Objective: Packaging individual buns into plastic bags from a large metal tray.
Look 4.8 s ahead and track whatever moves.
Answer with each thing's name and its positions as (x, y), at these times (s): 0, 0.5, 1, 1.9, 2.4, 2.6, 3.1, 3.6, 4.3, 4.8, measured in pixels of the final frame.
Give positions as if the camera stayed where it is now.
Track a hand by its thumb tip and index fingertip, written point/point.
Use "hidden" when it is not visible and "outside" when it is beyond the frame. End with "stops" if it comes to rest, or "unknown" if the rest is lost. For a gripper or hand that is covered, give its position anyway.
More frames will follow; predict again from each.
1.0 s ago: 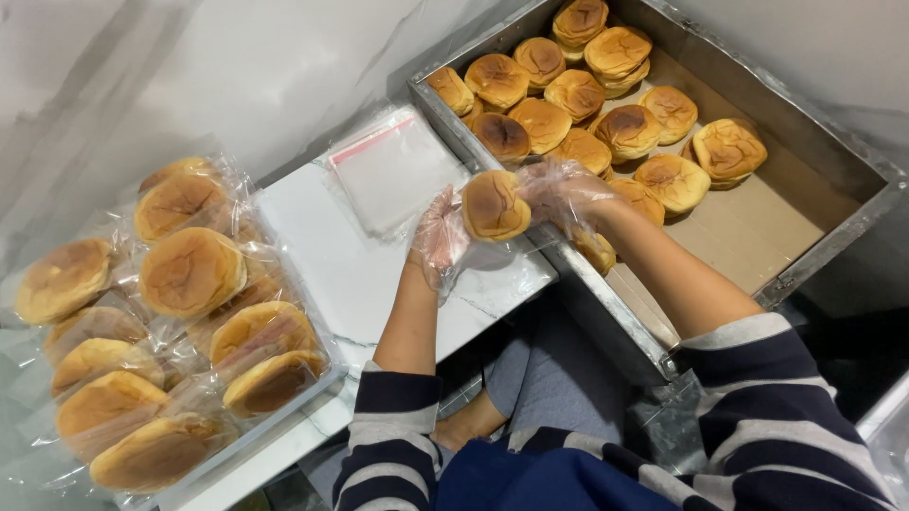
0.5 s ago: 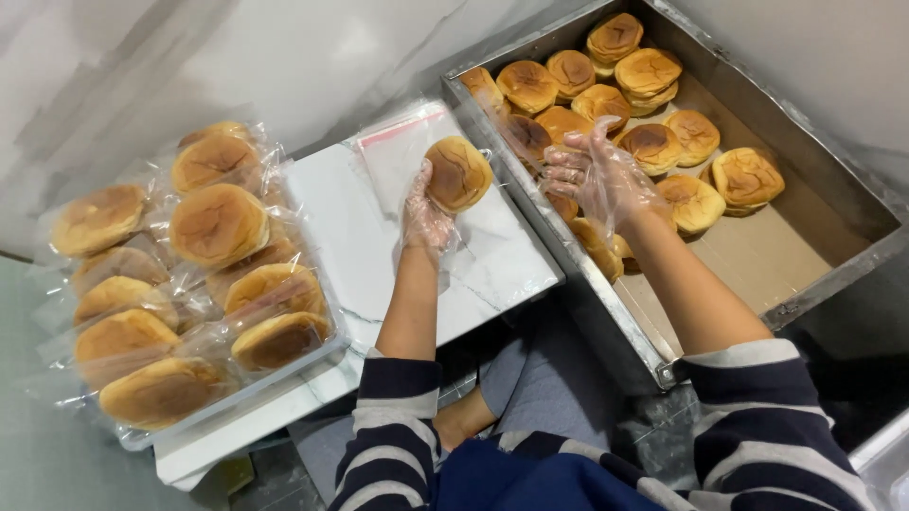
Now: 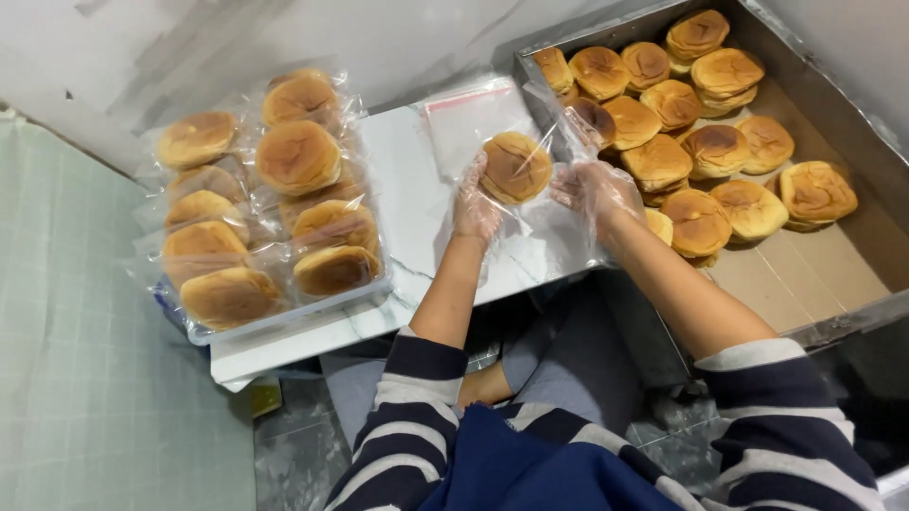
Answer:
golden bun in a clear plastic bag: (516, 168) (494, 188) (497, 201) (496, 182) (501, 189) (505, 191) (505, 196) (372, 199) (181, 184) (188, 186)
left hand: (482, 154)/(489, 147) (464, 160)/(463, 164) (457, 164)/(452, 166) (451, 166)/(446, 177) (474, 202)/(479, 172) (488, 225)/(483, 197) (460, 189)/(458, 192) (280, 171)/(300, 186) (124, 181)/(121, 188) (89, 257)/(80, 261)
right hand: (564, 174)/(572, 171) (544, 170)/(546, 165) (538, 159)/(537, 161) (552, 159)/(544, 151) (546, 168)/(537, 163) (545, 170)/(538, 167) (556, 169)/(547, 165) (427, 145)/(430, 148) (200, 122)/(217, 135) (258, 135)/(266, 161)

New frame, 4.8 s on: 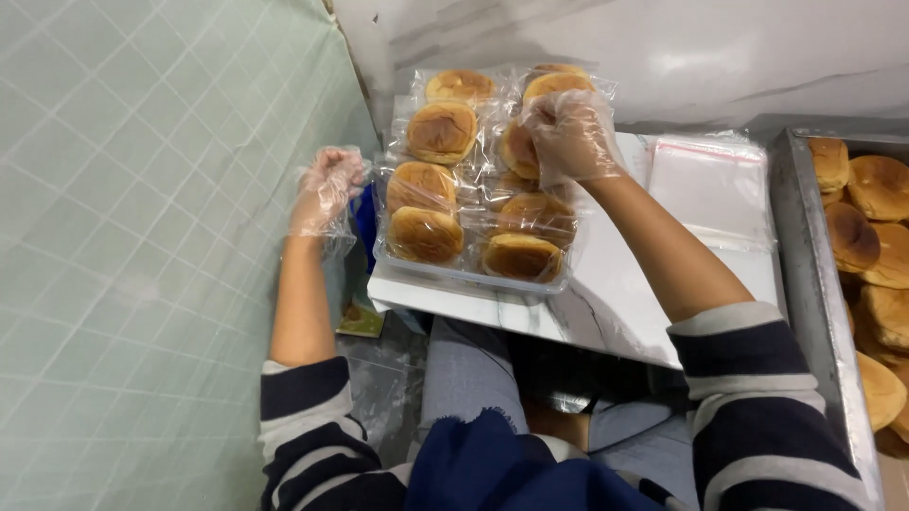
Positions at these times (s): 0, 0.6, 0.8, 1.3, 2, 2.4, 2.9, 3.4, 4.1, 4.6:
left hand: (358, 159)/(350, 159) (359, 188)/(344, 188) (359, 188)/(346, 191) (375, 207)/(377, 198) (379, 197)/(382, 210) (374, 202)/(382, 214) (373, 196)/(377, 200) (447, 227)/(461, 215) (442, 213)/(445, 209) (400, 212)/(400, 195)
right hand: (541, 119)/(539, 145) (478, 205)/(479, 200) (463, 202)/(472, 195) (466, 221)/(452, 209) (468, 219)/(476, 216) (622, 176)/(624, 182) (801, 255)/(784, 253) (592, 252)/(592, 226) (572, 253)/(569, 248) (576, 255)/(573, 250)

